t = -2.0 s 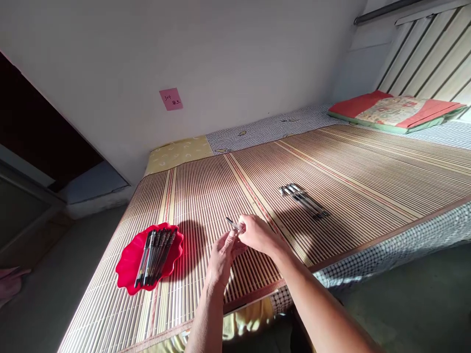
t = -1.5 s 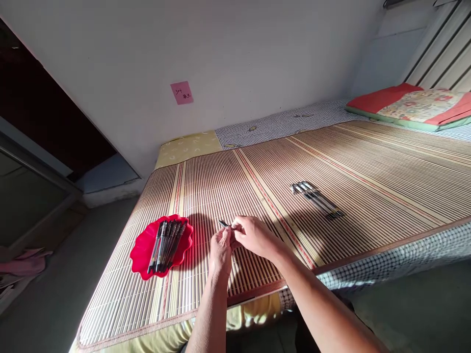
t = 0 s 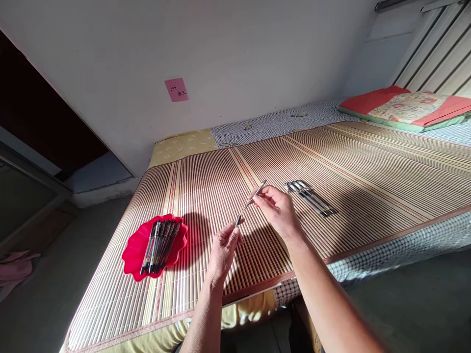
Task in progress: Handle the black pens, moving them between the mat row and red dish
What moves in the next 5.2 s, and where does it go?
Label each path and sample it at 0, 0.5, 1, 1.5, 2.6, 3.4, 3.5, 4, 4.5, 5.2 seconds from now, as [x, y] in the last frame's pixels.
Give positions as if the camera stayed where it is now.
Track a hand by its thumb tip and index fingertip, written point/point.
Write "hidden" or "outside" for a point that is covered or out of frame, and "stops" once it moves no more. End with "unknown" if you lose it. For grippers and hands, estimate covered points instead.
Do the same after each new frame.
black pen: [235, 227] [237, 228] [240, 231] [241, 228] [244, 243] [251, 237] [252, 238] [248, 235] [249, 233] [241, 227]
thin pen refill: [255, 194] [243, 204] [247, 207] hidden hidden hidden hidden hidden hidden hidden
left hand: [242, 226]/[246, 221] [242, 226]/[248, 221] [245, 228]/[250, 231] [243, 227]/[251, 230] [250, 233]/[248, 238] [249, 231]/[255, 239] [253, 236]/[255, 244] [250, 231]/[251, 238] [257, 238]/[246, 243] [249, 230]/[241, 239]
right hand: [253, 195]/[252, 196] [246, 204]/[245, 207] [258, 190]/[251, 193] [253, 198]/[248, 202] [241, 212]/[242, 218] [245, 208]/[247, 214] [246, 208]/[246, 214] [245, 207]/[247, 212] [245, 208]/[246, 212] [280, 197]/[279, 190]

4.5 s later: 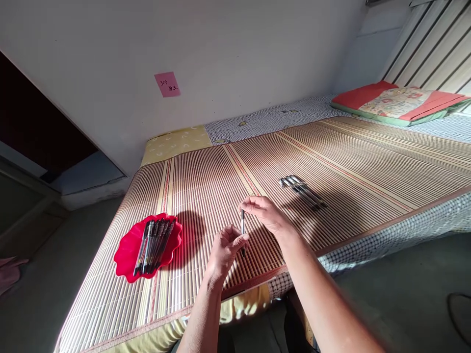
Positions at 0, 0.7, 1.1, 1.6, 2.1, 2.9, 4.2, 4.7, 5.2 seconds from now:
black pen: [243, 230] [235, 224] [235, 224] [238, 224] [242, 224] [240, 224] [202, 218] [144, 240] [145, 240]
black and clear pen cap: hidden hidden [277, 188] [258, 195] [250, 194] [244, 210] hidden hidden hidden
left hand: [250, 235]/[240, 240] [242, 227]/[235, 236] [243, 227]/[236, 233] [246, 231]/[238, 230] [248, 232]/[241, 231] [247, 232]/[239, 232] [200, 232]/[200, 231] [153, 249]/[153, 253] unknown
right hand: [238, 205]/[239, 209] [273, 193]/[272, 186] [275, 190]/[271, 190] [254, 198]/[254, 198] [250, 195]/[252, 195] [240, 200]/[238, 204] [237, 205]/[238, 210] [236, 213]/[237, 214] [237, 214]/[237, 215]

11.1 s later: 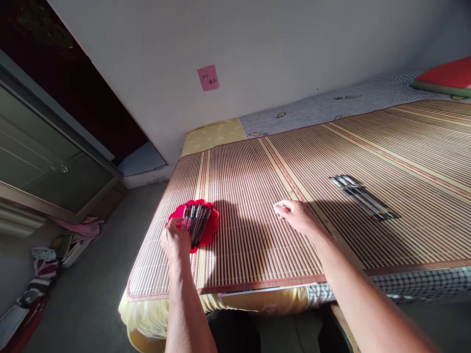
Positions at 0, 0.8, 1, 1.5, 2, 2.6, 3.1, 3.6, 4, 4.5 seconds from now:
black pen: hidden hidden hidden [355, 194] [339, 191] [338, 197] [327, 196] [285, 198] [256, 210] [264, 214]
thin pen refill: hidden hidden hidden hidden hidden hidden hidden hidden [260, 207] [278, 204]
right hand: [274, 208]/[274, 210] [273, 207]/[273, 209] [274, 207]/[274, 211] [336, 188]/[326, 187] [346, 195]/[340, 195] [346, 196]/[342, 195] [332, 201]/[325, 199] [287, 204]/[285, 204] [260, 216]/[260, 219] [275, 190]/[263, 199]

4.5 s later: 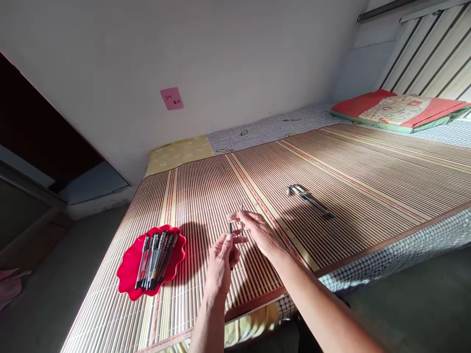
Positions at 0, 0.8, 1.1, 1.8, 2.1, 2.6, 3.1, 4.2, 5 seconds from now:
black pen: [230, 235] [231, 239] [236, 238] [238, 239] [238, 239] [237, 238] [238, 240] [240, 243] [238, 247]
thin pen refill: [242, 224] [244, 222] [255, 205] [254, 211] [246, 219] hidden hidden hidden hidden
left hand: [233, 233]/[240, 239] [235, 236]/[246, 238] [238, 236]/[250, 238] [240, 237]/[246, 236] [240, 237]/[246, 236] [239, 237]/[247, 238] [239, 238]/[248, 238] [242, 239]/[251, 241] [244, 239]/[245, 246]
right hand: [238, 210]/[229, 219] [248, 205]/[246, 209] [265, 191]/[261, 196] [259, 195]/[258, 202] [247, 210]/[245, 214] [240, 219]/[236, 222] [236, 220]/[239, 226] [238, 223]/[240, 227] [233, 222]/[239, 228]

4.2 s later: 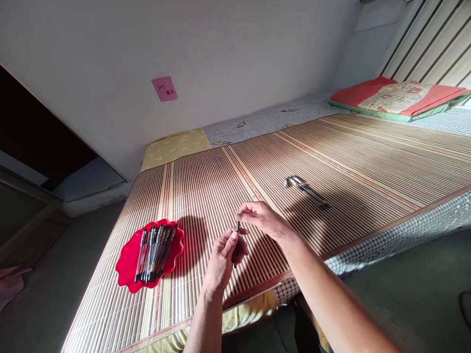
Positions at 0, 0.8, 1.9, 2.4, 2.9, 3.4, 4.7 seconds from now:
black pen: [237, 234] [235, 238] [232, 230] [235, 230] [236, 227] [235, 228] [138, 247]
black and clear pen cap: hidden hidden [274, 197] [250, 198] [239, 209] [237, 217] hidden
left hand: [239, 230]/[248, 233] [241, 230]/[243, 238] [236, 228]/[233, 236] [238, 230]/[235, 236] [239, 230]/[237, 236] [239, 230]/[236, 234] [135, 255]/[136, 254]
right hand: [235, 215]/[237, 219] [230, 214]/[236, 220] [278, 200]/[275, 196] [249, 199]/[250, 194] [241, 208]/[238, 204] [237, 215]/[237, 213] [229, 225]/[230, 225]

